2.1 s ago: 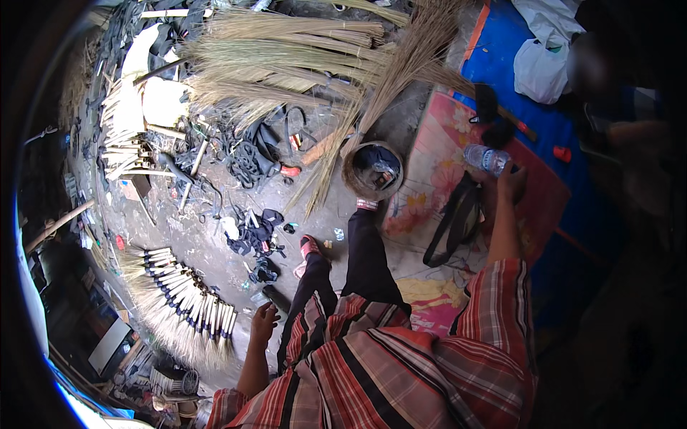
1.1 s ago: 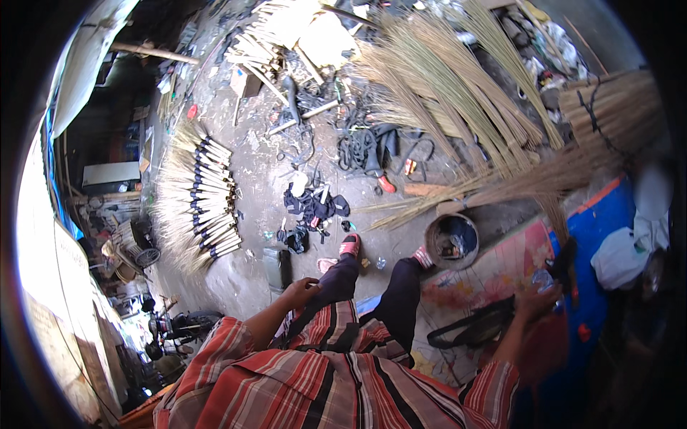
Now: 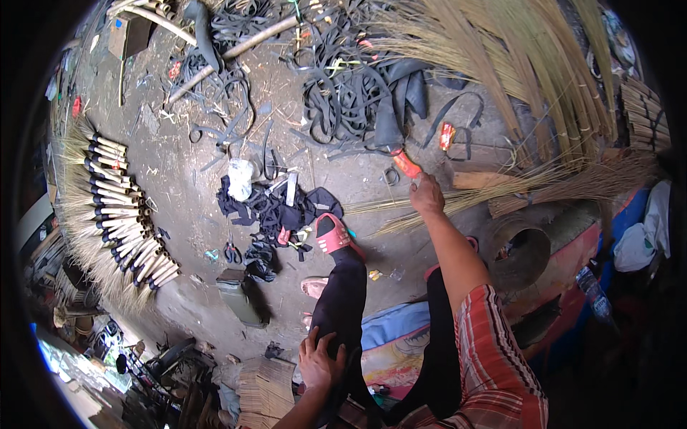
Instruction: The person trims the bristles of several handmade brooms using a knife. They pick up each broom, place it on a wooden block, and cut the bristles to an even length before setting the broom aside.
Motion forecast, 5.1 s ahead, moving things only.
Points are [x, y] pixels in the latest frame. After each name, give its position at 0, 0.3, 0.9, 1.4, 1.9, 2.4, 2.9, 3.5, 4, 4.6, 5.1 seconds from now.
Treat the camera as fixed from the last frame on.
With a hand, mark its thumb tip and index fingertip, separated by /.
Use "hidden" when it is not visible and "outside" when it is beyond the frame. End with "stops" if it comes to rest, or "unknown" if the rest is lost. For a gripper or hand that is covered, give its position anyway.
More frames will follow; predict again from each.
large knife with orange handle: [392, 140] [392, 136] [367, 163] [366, 358] outside hidden hidden hidden hidden hidden hidden
left hand: [342, 349]/[331, 335] [330, 346]/[319, 334] [337, 339]/[328, 327] [279, 368]/[287, 367] outside outside outside [91, 362]/[90, 350] [73, 343]/[72, 335] [29, 253]/[31, 247] unknown
right hand: [411, 187]/[420, 176] [401, 177]/[409, 163] [365, 174]/[387, 197] [422, 379]/[439, 369] outside unknown

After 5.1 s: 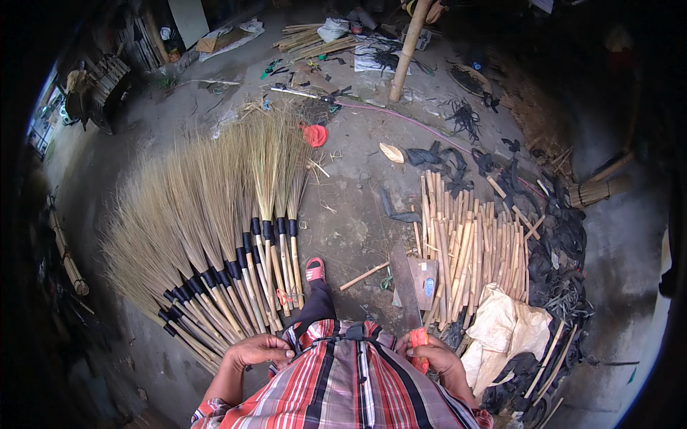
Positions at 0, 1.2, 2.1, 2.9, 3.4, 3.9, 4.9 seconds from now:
left hand: [290, 354]/[291, 360] [288, 245]/[291, 251] [257, 208]/[261, 210] [307, 216]/[314, 218] [337, 260]/[340, 257] [359, 223]/[364, 225] [394, 318]/[393, 313]
right hand: [410, 351]/[400, 344] [409, 213]/[414, 220] [384, 172]/[387, 178] [342, 114]/[350, 117] [309, 134]/[318, 131] [280, 149]/[290, 143] [255, 246]/[259, 236]

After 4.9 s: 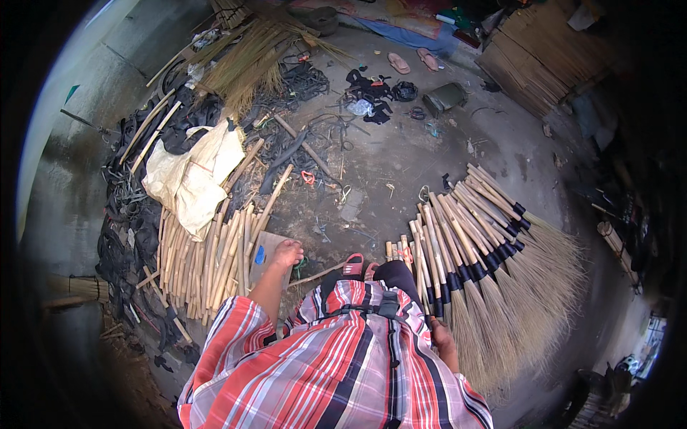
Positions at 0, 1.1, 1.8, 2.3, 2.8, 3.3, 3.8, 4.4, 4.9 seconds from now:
large knife with orange handle: hidden [470, 151] [386, 73] [311, 72] [316, 112] hidden hidden hidden [365, 79]
wooden block: hidden hidden [307, 41] [307, 41] [307, 41] [307, 41] [303, 42] [278, 27] [294, 31]
left hand: [300, 242]/[300, 246] [329, 192]/[331, 201] [347, 73]/[355, 78] [322, 72]/[330, 71] [329, 108]/[334, 102] [326, 64]/[331, 61] [330, 57]/[335, 56] [373, 60]/[379, 62] [375, 61]/[383, 62]
right hand: [433, 316]/[428, 324] [470, 153]/[474, 162] [391, 75]/[396, 81] [330, 55]/[326, 58] [319, 45]/[328, 46] [317, 55]/[329, 53] [311, 53]/[323, 52] [291, 27]/[299, 29] [294, 25]/[291, 23]

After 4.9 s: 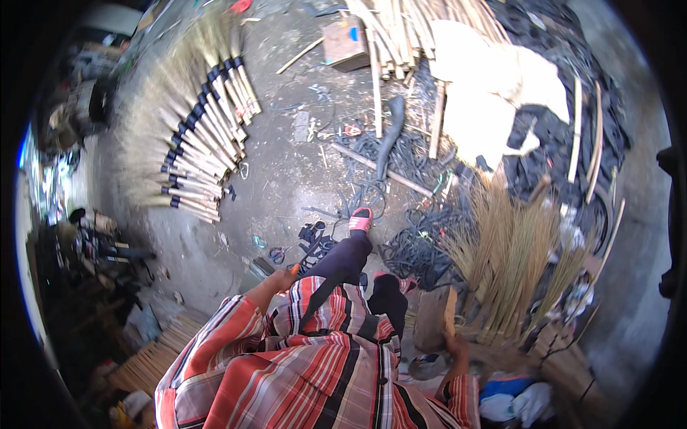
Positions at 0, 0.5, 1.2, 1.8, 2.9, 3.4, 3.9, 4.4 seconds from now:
large knife with orange handle: [306, 255] [293, 250] [295, 253] [270, 196] [213, 95] [230, 58] [238, 41] [249, 33]
wooden block: [436, 319] [450, 262] [408, 160] [364, 79] [305, 11] [273, 3] [256, 15] [256, 15]
left hand: [298, 282]/[290, 284] [297, 266]/[298, 276] [304, 257]/[309, 259] [274, 200]/[280, 202] [215, 88]/[216, 89] [223, 42]/[223, 50] [237, 24]/[231, 35] [242, 27]/[238, 37]
right hand: [443, 332]/[453, 338] [461, 278]/[466, 294] [426, 163]/[440, 176] [386, 84]/[410, 99] [307, 8]/[326, 6] outside outside/[270, 4] outside

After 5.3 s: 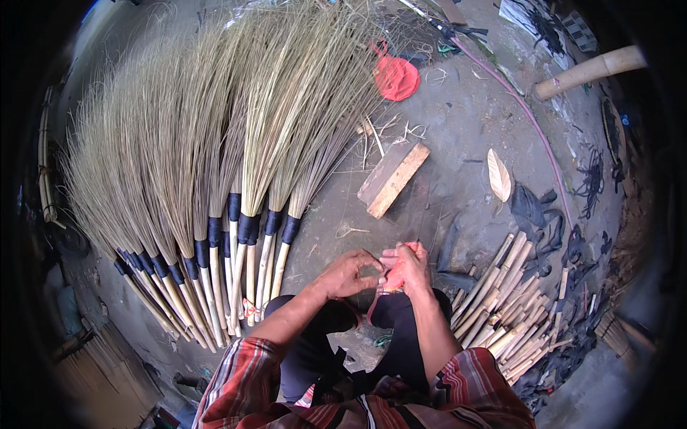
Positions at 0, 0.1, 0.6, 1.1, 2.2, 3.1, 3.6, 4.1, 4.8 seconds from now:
large knife with orange handle: [413, 247] [433, 219] [440, 204] [443, 200] [429, 228] [429, 228] [432, 221] [401, 181] [373, 180]
grass broom with black binding: [250, 214] [250, 214] [250, 214] [252, 199] [316, 212] [272, 237] stops
left hand: [380, 284]/[372, 257] [380, 245]/[365, 224] [375, 202]/[370, 183] [265, 202]/[242, 193] [373, 181]/[342, 143] [357, 204]/[344, 199] [358, 195]/[341, 196] stops
right hand: [399, 243]/[399, 246] [413, 236]/[413, 238] [422, 234]/[421, 236] [444, 219]/[442, 221] [304, 211]/[309, 181] [402, 232]/[428, 220] [420, 240]/[426, 238] [388, 211]/[391, 214] [379, 203]/[386, 209]

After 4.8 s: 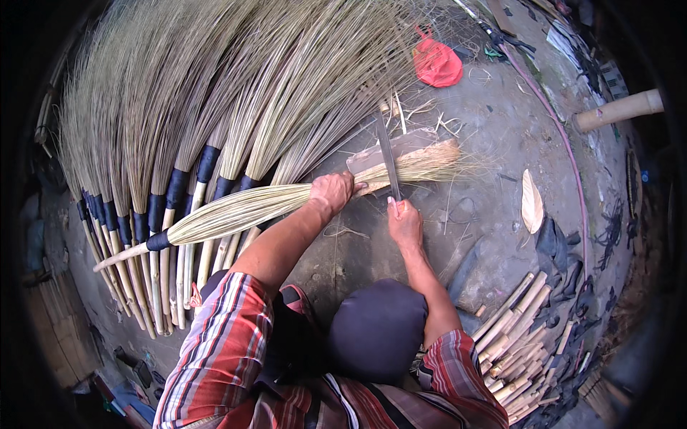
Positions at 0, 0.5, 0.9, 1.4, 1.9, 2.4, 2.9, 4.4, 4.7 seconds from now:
large knife with orange handle: [390, 166] [401, 157] [409, 156] [392, 171] [399, 163] [375, 224] stops
grass broom with black binding: [238, 211] [239, 211] [240, 212] [241, 212] [242, 216] [217, 208] [184, 222] [133, 376] [133, 376]
grass broom with black binding: [255, 175] [255, 175] [255, 175] [255, 175] [255, 175] [255, 175] [255, 175] [256, 161] [275, 139]
left hand: [365, 185]/[342, 183] [366, 184]/[343, 183] [367, 183]/[345, 184] [365, 180]/[345, 183] [366, 179]/[345, 182] [361, 198]/[350, 170] [182, 247]/[161, 207] [241, 215]/[233, 214] [250, 223]/[241, 206]
right hand: [391, 199]/[397, 210] [399, 196]/[402, 208] [395, 200]/[398, 211] [390, 204]/[393, 217] [389, 204]/[394, 216] [384, 188]/[382, 174] [390, 133]/[373, 125] [458, 201]/[446, 196] [400, 167]/[377, 131]

